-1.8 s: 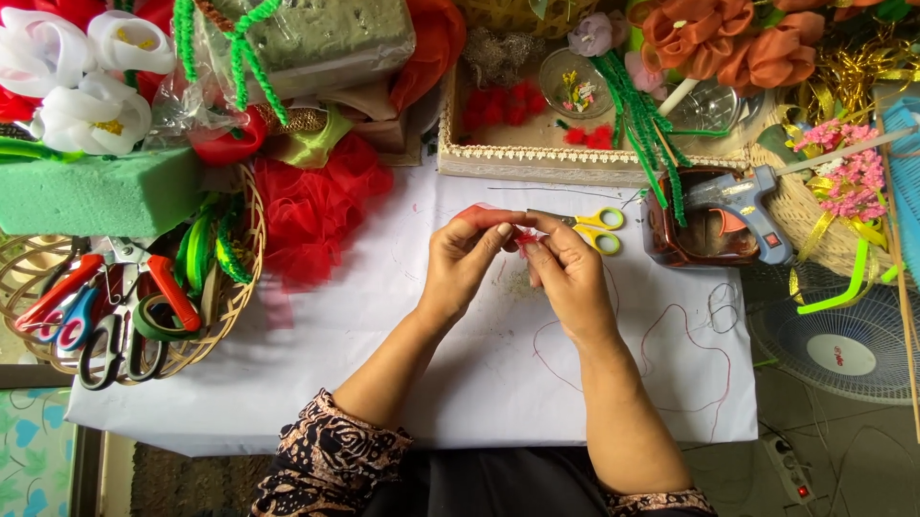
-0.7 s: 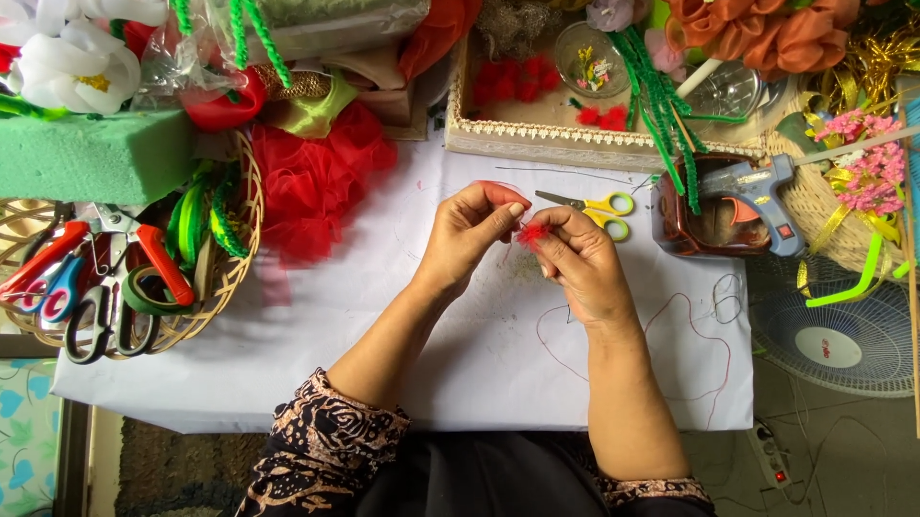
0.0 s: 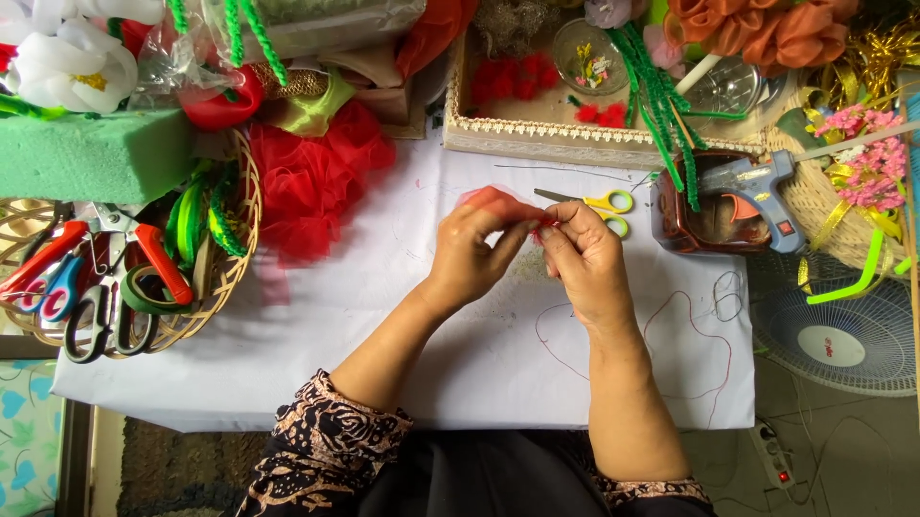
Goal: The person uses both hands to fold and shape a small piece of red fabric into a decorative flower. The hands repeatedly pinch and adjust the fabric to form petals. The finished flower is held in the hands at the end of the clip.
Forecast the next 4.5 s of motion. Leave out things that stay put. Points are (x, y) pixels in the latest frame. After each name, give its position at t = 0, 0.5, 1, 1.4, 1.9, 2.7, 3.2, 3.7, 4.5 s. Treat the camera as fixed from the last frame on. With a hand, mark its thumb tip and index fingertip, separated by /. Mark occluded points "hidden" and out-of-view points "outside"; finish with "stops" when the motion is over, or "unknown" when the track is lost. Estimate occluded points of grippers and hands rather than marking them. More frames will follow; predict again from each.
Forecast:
left hand: (542, 219)/(543, 213) (525, 206)/(533, 188) (541, 219)/(542, 211) (525, 204)/(530, 195) (541, 227)/(552, 225) (530, 207)/(534, 198) (524, 204)/(530, 196) stops

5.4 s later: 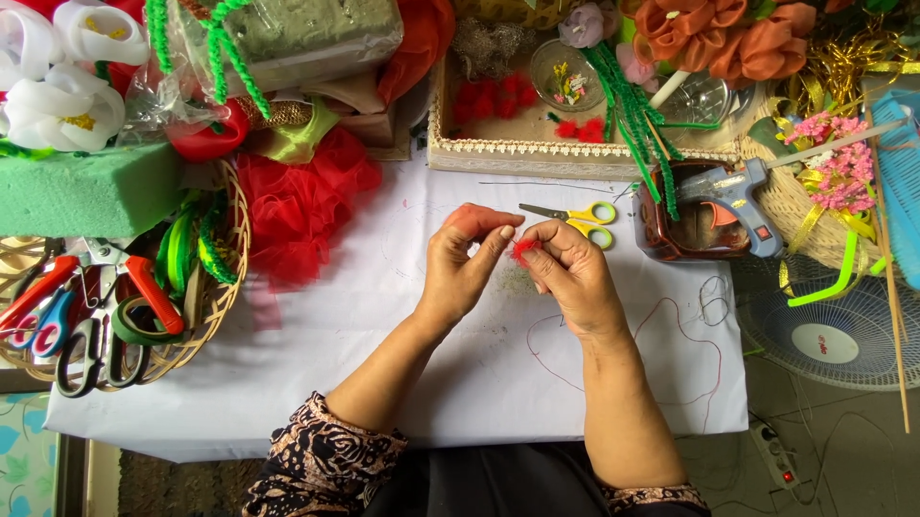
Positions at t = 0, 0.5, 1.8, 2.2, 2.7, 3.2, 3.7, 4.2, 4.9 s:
left hand: (513, 226)/(519, 217) (527, 236)/(529, 228) (514, 226)/(517, 218) (509, 221)/(510, 212) (505, 218)/(510, 212) (512, 219)/(515, 215) (499, 211)/(502, 203) (514, 230)/(522, 223) (501, 216)/(510, 211)

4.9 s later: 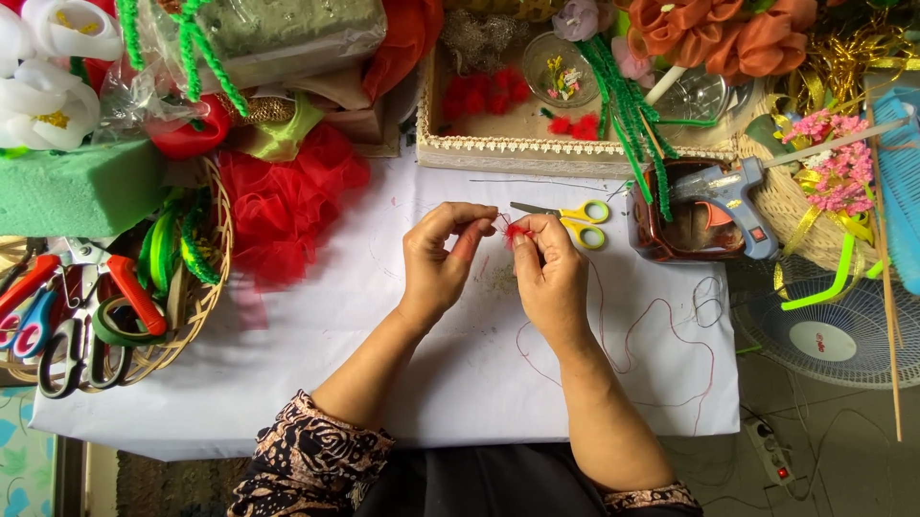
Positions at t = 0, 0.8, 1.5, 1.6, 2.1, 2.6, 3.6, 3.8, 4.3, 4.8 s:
small piece of sheer red fabric: (515, 233) (502, 243) (504, 247) (504, 245) (509, 241) (504, 247) (511, 247) (513, 243) (509, 242) (505, 249)
left hand: (487, 218)/(495, 213) (474, 209)/(482, 201) (479, 214)/(485, 203) (480, 214)/(483, 201) (507, 234)/(507, 224) (482, 217)/(483, 204) (488, 218)/(485, 209) (494, 224)/(490, 218) stops
right hand: (522, 237)/(512, 235) (506, 245)/(493, 228) (507, 244)/(500, 234) (508, 245)/(499, 235) (515, 245)/(505, 216) (507, 249)/(497, 230) (512, 247)/(509, 241) (513, 247)/(510, 239) (512, 244)/(501, 228) (503, 244)/(497, 235)

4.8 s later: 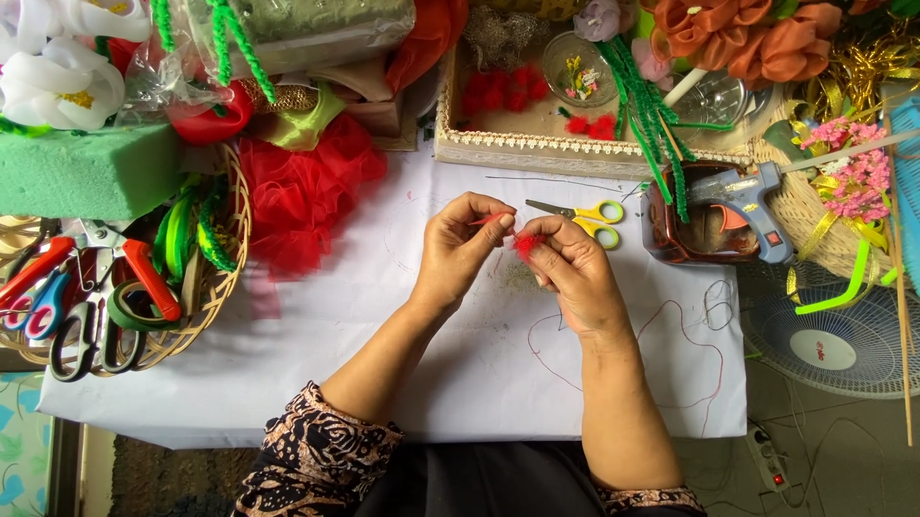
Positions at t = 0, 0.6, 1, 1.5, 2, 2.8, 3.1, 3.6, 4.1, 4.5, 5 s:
left hand: (516, 217)/(511, 212) (523, 228)/(527, 224) (520, 224)/(523, 217) (515, 218)/(518, 215) (517, 217)/(516, 211) (511, 215)/(520, 211) (524, 224)/(528, 219) (517, 220)/(525, 212) (530, 228)/(536, 217) (510, 215)/(516, 216) (519, 224)/(520, 217)

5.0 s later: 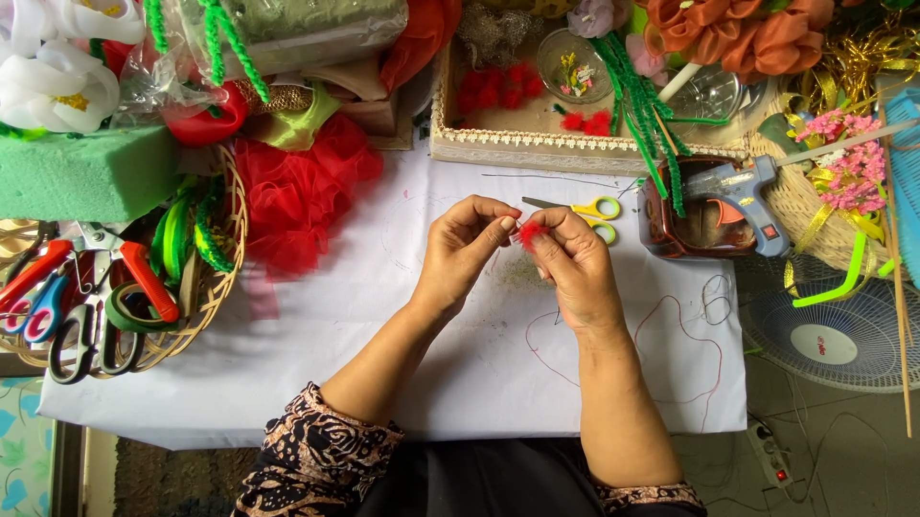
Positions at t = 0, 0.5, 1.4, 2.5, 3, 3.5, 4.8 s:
small piece of sheer red fabric: (529, 233) (530, 229) (526, 232) (526, 230) (527, 227) (502, 206) (524, 226)
left hand: (515, 220)/(515, 214) (519, 227)/(527, 227) (508, 216)/(517, 215) (516, 221)/(519, 216) (519, 225)/(527, 222) (493, 203)/(497, 205) (519, 225)/(526, 212)
right hand: (530, 229)/(525, 224) (533, 232)/(531, 217) (528, 228)/(525, 225) (529, 225)/(525, 223) (533, 226)/(546, 222) (520, 235)/(517, 210) (529, 232)/(523, 232)

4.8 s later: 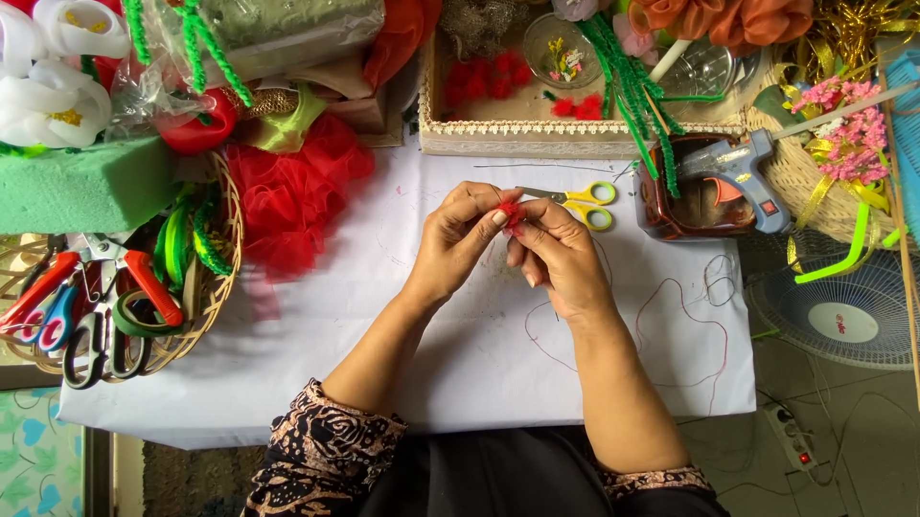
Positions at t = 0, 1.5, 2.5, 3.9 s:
left hand: (504, 213)/(511, 200) (489, 195)/(492, 210) (509, 215)/(498, 192) (500, 208)/(498, 197)
right hand: (517, 220)/(510, 220) (515, 214)/(508, 226) (515, 214)/(505, 217) (524, 211)/(512, 199)

